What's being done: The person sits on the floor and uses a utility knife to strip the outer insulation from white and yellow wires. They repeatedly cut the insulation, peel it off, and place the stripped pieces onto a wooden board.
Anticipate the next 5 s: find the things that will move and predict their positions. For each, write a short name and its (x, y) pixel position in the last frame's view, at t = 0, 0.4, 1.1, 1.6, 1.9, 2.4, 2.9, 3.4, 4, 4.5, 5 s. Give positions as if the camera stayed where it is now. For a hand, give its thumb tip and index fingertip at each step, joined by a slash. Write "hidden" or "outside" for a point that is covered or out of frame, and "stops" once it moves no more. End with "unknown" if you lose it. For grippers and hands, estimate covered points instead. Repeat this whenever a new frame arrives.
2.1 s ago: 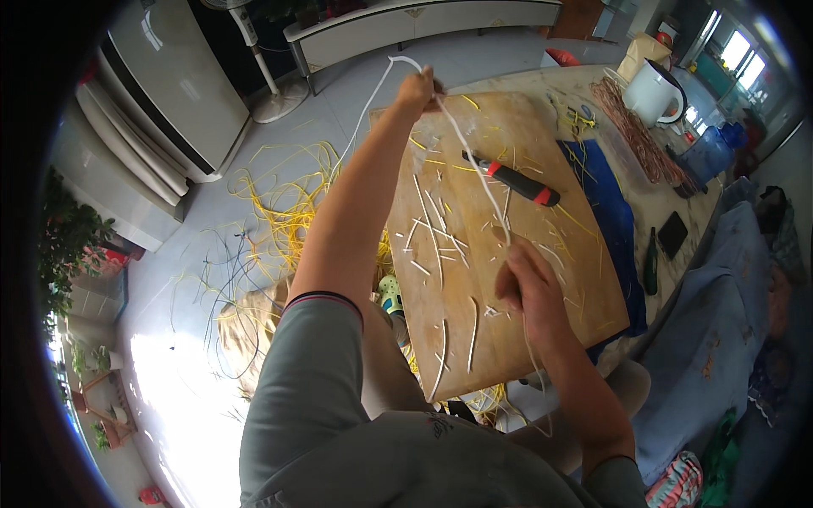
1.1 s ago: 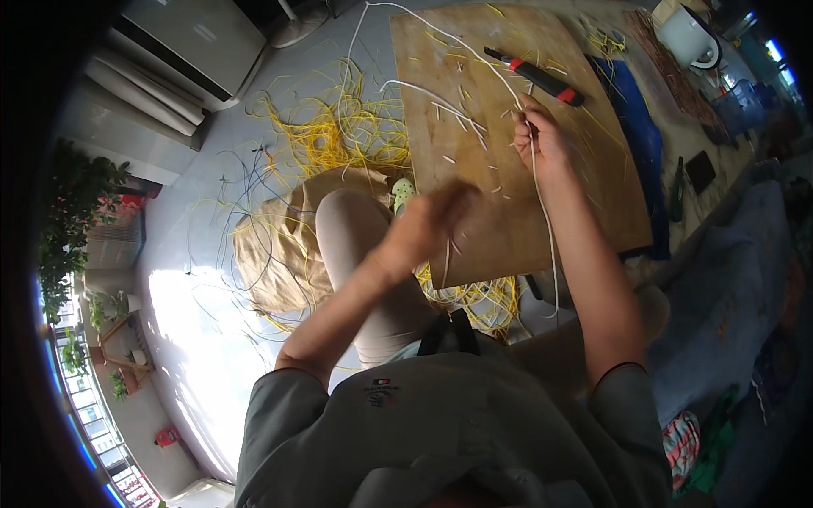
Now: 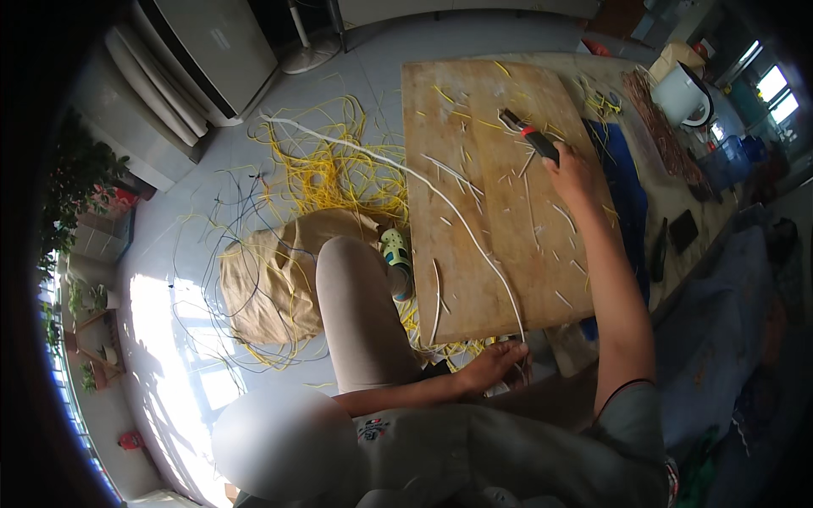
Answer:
long white wire: (452, 207) (503, 206) (508, 240) (503, 248) (503, 251) (503, 254) (503, 254) (502, 254) (504, 248) (491, 208) (483, 236)
red and black utility knife: (536, 140) (575, 269) (545, 304) (547, 316) (543, 335) (548, 334) (551, 336) (549, 337) (551, 316) (545, 238) (547, 313)
left hand: (525, 346)/(527, 365) (531, 333)/(531, 355) (523, 345)/(527, 351) (515, 334)/(522, 348) (514, 334)/(523, 348) (514, 336)/(525, 347) (514, 335)/(524, 348) (514, 338)/(523, 349) (512, 335)/(520, 349) (526, 354)/(527, 374) (527, 371)/(533, 382)
right hand: (546, 160)/(556, 143) (599, 274)/(581, 278) (556, 323)/(553, 300) (551, 331)/(550, 306) (547, 345)/(542, 329) (549, 343)/(542, 331) (551, 343)/(541, 332) (547, 343)/(538, 333) (538, 322)/(536, 313) (527, 235)/(528, 232) (534, 319)/(532, 311)

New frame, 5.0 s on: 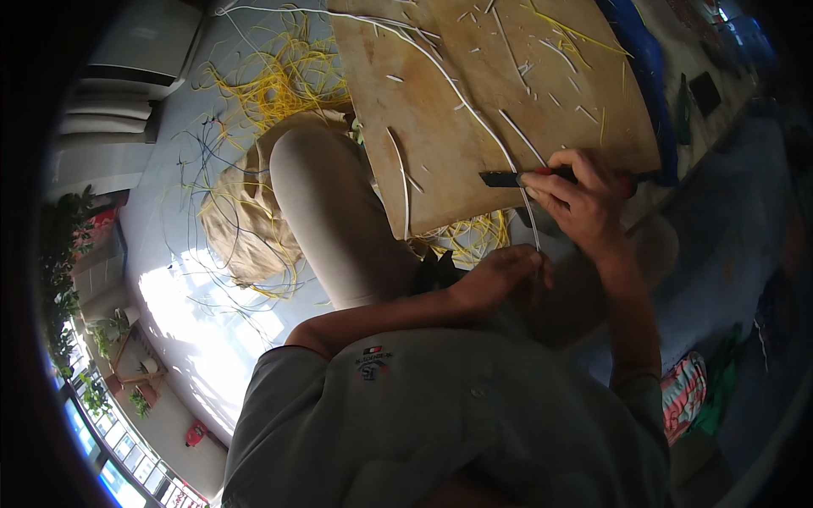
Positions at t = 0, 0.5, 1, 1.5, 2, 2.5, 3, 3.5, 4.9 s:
long white wire: (455, 89) (456, 90) (460, 93) (450, 73) (467, 72) (465, 97) (481, 100) (480, 103) (472, 76)
red and black utility knife: (556, 178) (562, 178) (560, 168) (531, 117) (536, 118) (565, 181) (569, 183) (566, 180) (526, 84)
left hand: (539, 255)/(549, 269) (526, 205)/(540, 231) (528, 206)/(538, 241) (530, 211)/(539, 244) (542, 226)/(550, 256) (555, 224)/(567, 230) (541, 211)/(551, 231) (536, 211)/(545, 235) (547, 231)/(550, 256)
right hand: (540, 187)/(535, 176) (545, 186)/(542, 175) (544, 177)/(539, 167) (514, 127)/(509, 115) (523, 126)/(518, 114) (548, 191)/(545, 179) (553, 193)/(549, 183) (553, 191)/(547, 181) (513, 92)/(505, 81)

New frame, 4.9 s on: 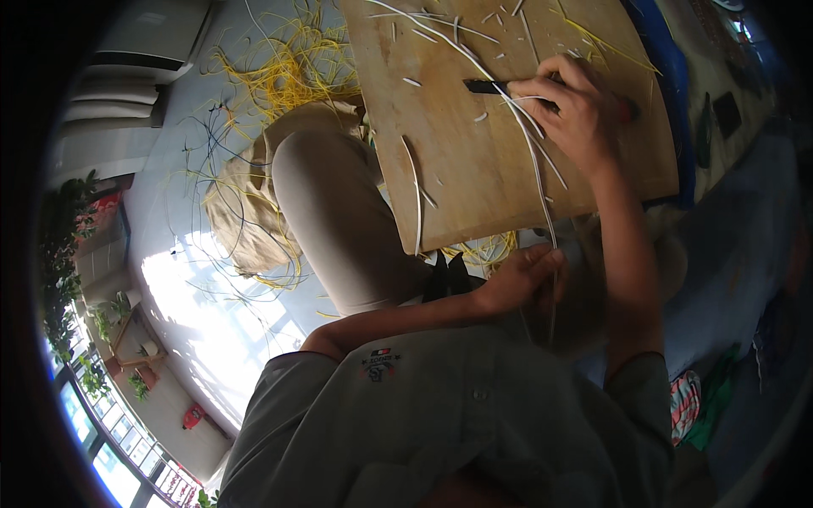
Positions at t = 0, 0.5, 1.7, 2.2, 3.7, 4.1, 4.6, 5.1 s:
long white wire: (492, 79) (490, 101) (490, 96) (479, 78) (444, 93) (462, 82) (460, 90) (456, 87)
red and black utility knife: (549, 93) (574, 200) (573, 168) (566, 147) (552, 149) (562, 152) (552, 139) (533, 110)
left hand: (559, 248)/(560, 273) (566, 278)/(564, 299) (546, 230)/(559, 249) (546, 236)/(554, 254) (564, 242)/(585, 251) (545, 228)/(560, 260) (542, 218)/(557, 252) (544, 218)/(558, 255)
right hand: (534, 100)/(527, 88) (558, 209)/(554, 197) (554, 176)/(551, 165) (545, 153)/(544, 144) (533, 157)/(527, 146) (543, 162)/(537, 154) (537, 152)/(529, 142) (513, 122)/(509, 114)

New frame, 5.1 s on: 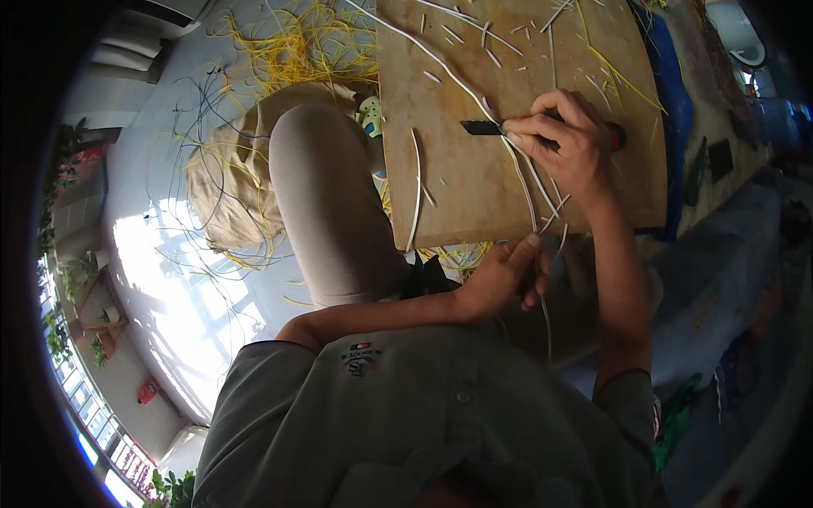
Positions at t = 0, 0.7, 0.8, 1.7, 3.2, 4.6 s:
long white wire: (471, 93) (479, 101) (481, 102) (455, 98) (456, 112) (474, 117)
red and black utility knife: (544, 128) (559, 157) (559, 157) (550, 156) (541, 160) (553, 172)
left hand: (535, 233)/(543, 270) (536, 235)/(541, 274) (536, 235)/(541, 274) (548, 285)/(555, 293) (543, 247)/(551, 272) (541, 235)/(547, 280)
right hand: (522, 136)/(520, 128) (542, 165)/(540, 156) (542, 163)/(539, 155) (533, 169)/(528, 156) (525, 175)/(518, 165) (538, 183)/(535, 173)

